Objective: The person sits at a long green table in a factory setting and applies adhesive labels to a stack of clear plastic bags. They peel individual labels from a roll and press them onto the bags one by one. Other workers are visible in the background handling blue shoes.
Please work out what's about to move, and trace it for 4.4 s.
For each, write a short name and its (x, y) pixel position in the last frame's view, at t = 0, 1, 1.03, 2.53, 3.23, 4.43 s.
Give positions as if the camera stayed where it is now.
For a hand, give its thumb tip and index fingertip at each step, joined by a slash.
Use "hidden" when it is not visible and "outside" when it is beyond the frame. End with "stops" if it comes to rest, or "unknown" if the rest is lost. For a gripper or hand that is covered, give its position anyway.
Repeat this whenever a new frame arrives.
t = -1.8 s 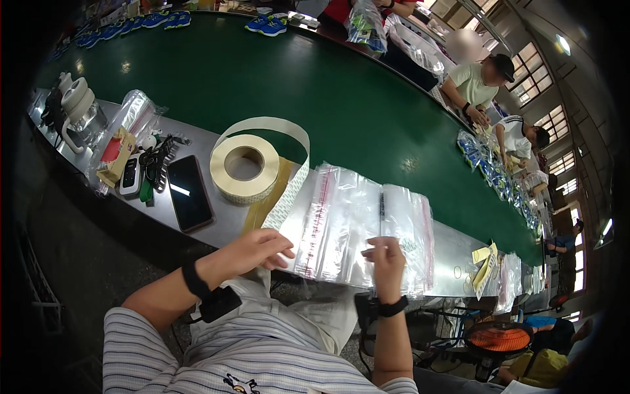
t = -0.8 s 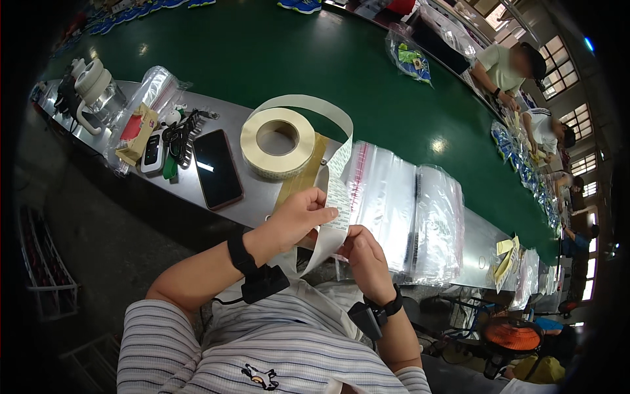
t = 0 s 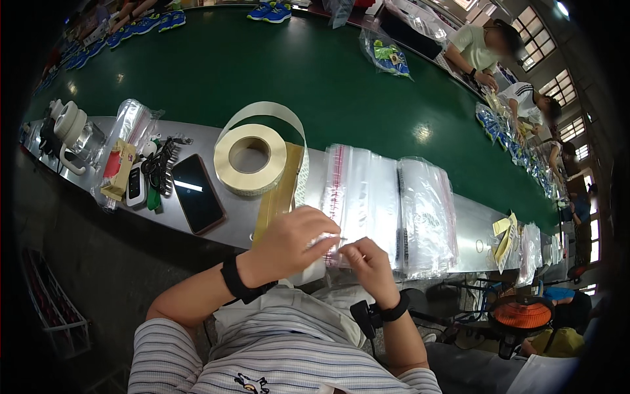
clear plastic bag with red seal: (362, 205) (360, 205) (359, 203) (423, 219) stops
small white printed label: (335, 239) (349, 228) (350, 228) hidden (434, 223) (434, 223)
left hand: (334, 243)/(335, 230) (354, 257)/(346, 232) (362, 243)/(358, 227) (320, 239)/(321, 233) (309, 284)/(312, 285) (335, 259)/(336, 243)
right hand: (342, 250)/(347, 253) (372, 225)/(372, 226) (369, 225)/(369, 226) (455, 257)/(456, 259) (325, 273)/(321, 274) (350, 238)/(358, 238)

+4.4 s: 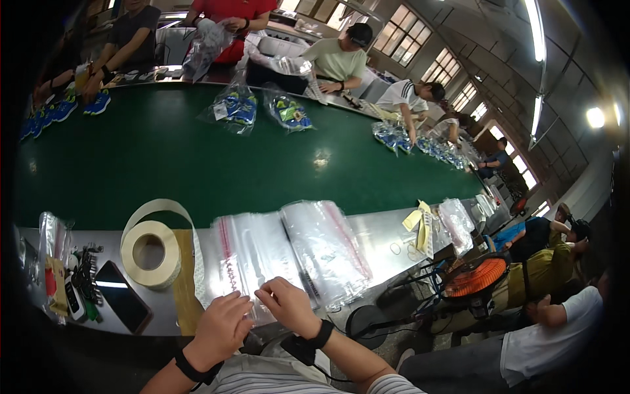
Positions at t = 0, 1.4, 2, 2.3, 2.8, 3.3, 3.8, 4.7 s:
roll of adhesive labels with trailing strip: (152, 254) (152, 254) (152, 254) (152, 254) (152, 254) (152, 254) (151, 255) (140, 245)
clear plastic bag with red seal: (258, 259) (256, 265) (257, 253) (265, 260) (257, 264) (324, 249) stops
small white printed label: hidden (256, 313) (283, 256) (267, 271) (254, 293) (324, 254) stops
left hand: (248, 320)/(244, 307) (249, 316)/(239, 301) (269, 251)/(286, 261) (263, 263)/(271, 262) (226, 256)/(241, 263) (213, 345)/(209, 341) (239, 338)/(243, 335) (238, 346)/(235, 334)
right hand: (256, 297)/(265, 294) (262, 281)/(272, 276) (268, 278)/(266, 272) (306, 261)/(300, 263) (265, 305)/(262, 288) (372, 274)/(378, 268) (243, 316)/(239, 318) (248, 337)/(250, 333)

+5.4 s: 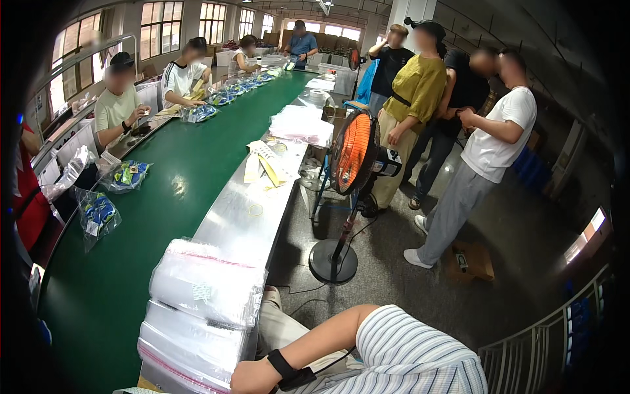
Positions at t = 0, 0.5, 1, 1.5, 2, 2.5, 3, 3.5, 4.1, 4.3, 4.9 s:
clear plastic bag with red seal: (192, 347) (183, 347) (189, 346) (186, 344) (183, 345) (192, 346) (188, 351) (201, 289) (207, 285) stops
small white printed label: hidden hidden hidden hidden hidden (189, 349) (192, 358) (187, 301) (198, 291) stops
left hand: outside outside/(214, 381) outside/(211, 383) outside/(209, 382) outside/(206, 388) (177, 352)/(184, 345) (155, 355)/(179, 345) (189, 376)/(196, 367) outside outside outside
right hand: outside (200, 360)/(198, 351) (194, 360)/(188, 353) (194, 355)/(190, 349) (189, 351)/(190, 347) (197, 327)/(195, 325) (223, 369)/(199, 360) (212, 283)/(212, 288) (229, 357)/(224, 356) outside outside

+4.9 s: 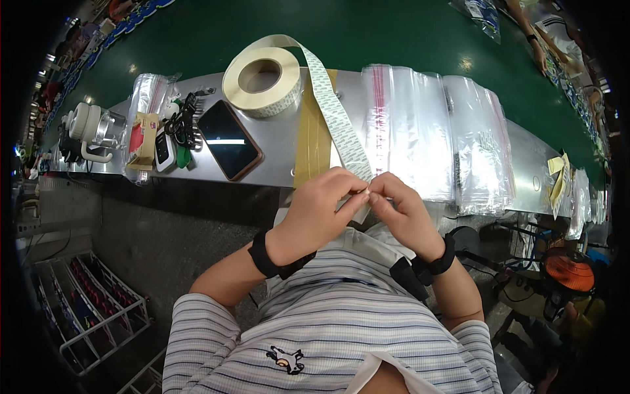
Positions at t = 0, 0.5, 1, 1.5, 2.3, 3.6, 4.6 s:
clear plastic bag with red seal: (408, 133) (408, 133) (403, 128) (402, 131) (406, 131) (475, 146) (478, 146)
small white printed label: (362, 185) (349, 163) hidden hidden (399, 136) (478, 143) (487, 147)
left hand: (364, 199)/(362, 188) (339, 147)/(345, 150) (386, 203)/(384, 159) (380, 205)/(375, 160) (406, 124)/(414, 130) (388, 118)/(401, 125) (483, 199)/(493, 183)
right hand: (370, 198)/(368, 195) (376, 195)/(380, 198) (399, 144)/(414, 141) (395, 143)/(406, 142) (447, 138)/(440, 144) (490, 196)/(511, 187) (341, 251)/(344, 214)

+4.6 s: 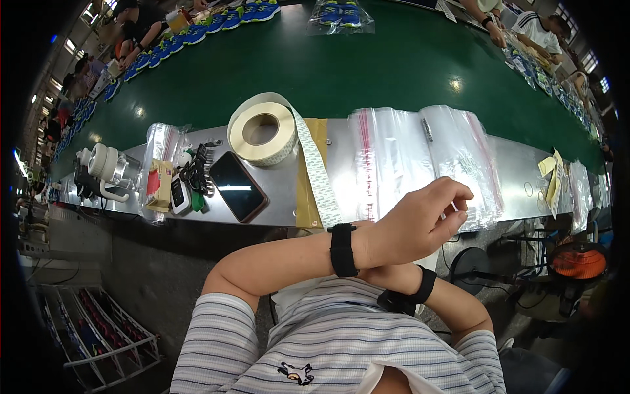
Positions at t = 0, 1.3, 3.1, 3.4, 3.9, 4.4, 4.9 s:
left hand: (456, 213)/(465, 197) (408, 278)/(406, 268) (422, 249)/(430, 264) (418, 253)/(422, 260) (399, 260)/(408, 247) (393, 230)/(422, 203) (348, 187)/(362, 162)
right hand: (340, 277)/(341, 245) (342, 231)/(327, 226) (380, 210)/(391, 206) (340, 259)/(346, 256) (321, 288)/(325, 274) (458, 225)/(464, 224) (538, 226)/(541, 229)

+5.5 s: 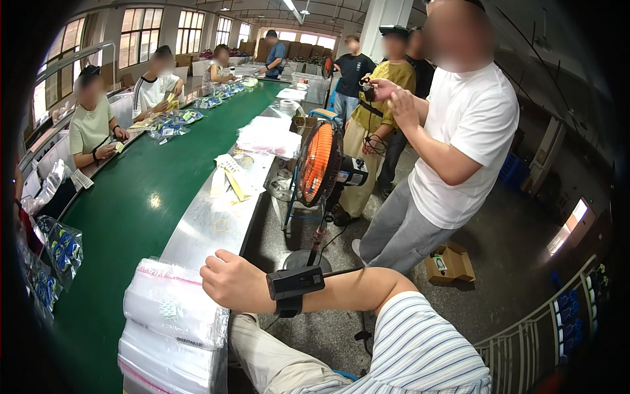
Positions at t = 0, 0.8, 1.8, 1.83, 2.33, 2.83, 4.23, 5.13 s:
left hand: outside outside/(204, 388) (203, 376)/(220, 367) (205, 379)/(224, 370) (152, 389)/(153, 370) (146, 388)/(144, 378) (226, 382)/(215, 363) outside
right hand: (218, 288)/(222, 286) (174, 367)/(187, 391) (152, 368)/(155, 366) (153, 360)/(155, 359) outside outside (134, 329)/(137, 340) outside

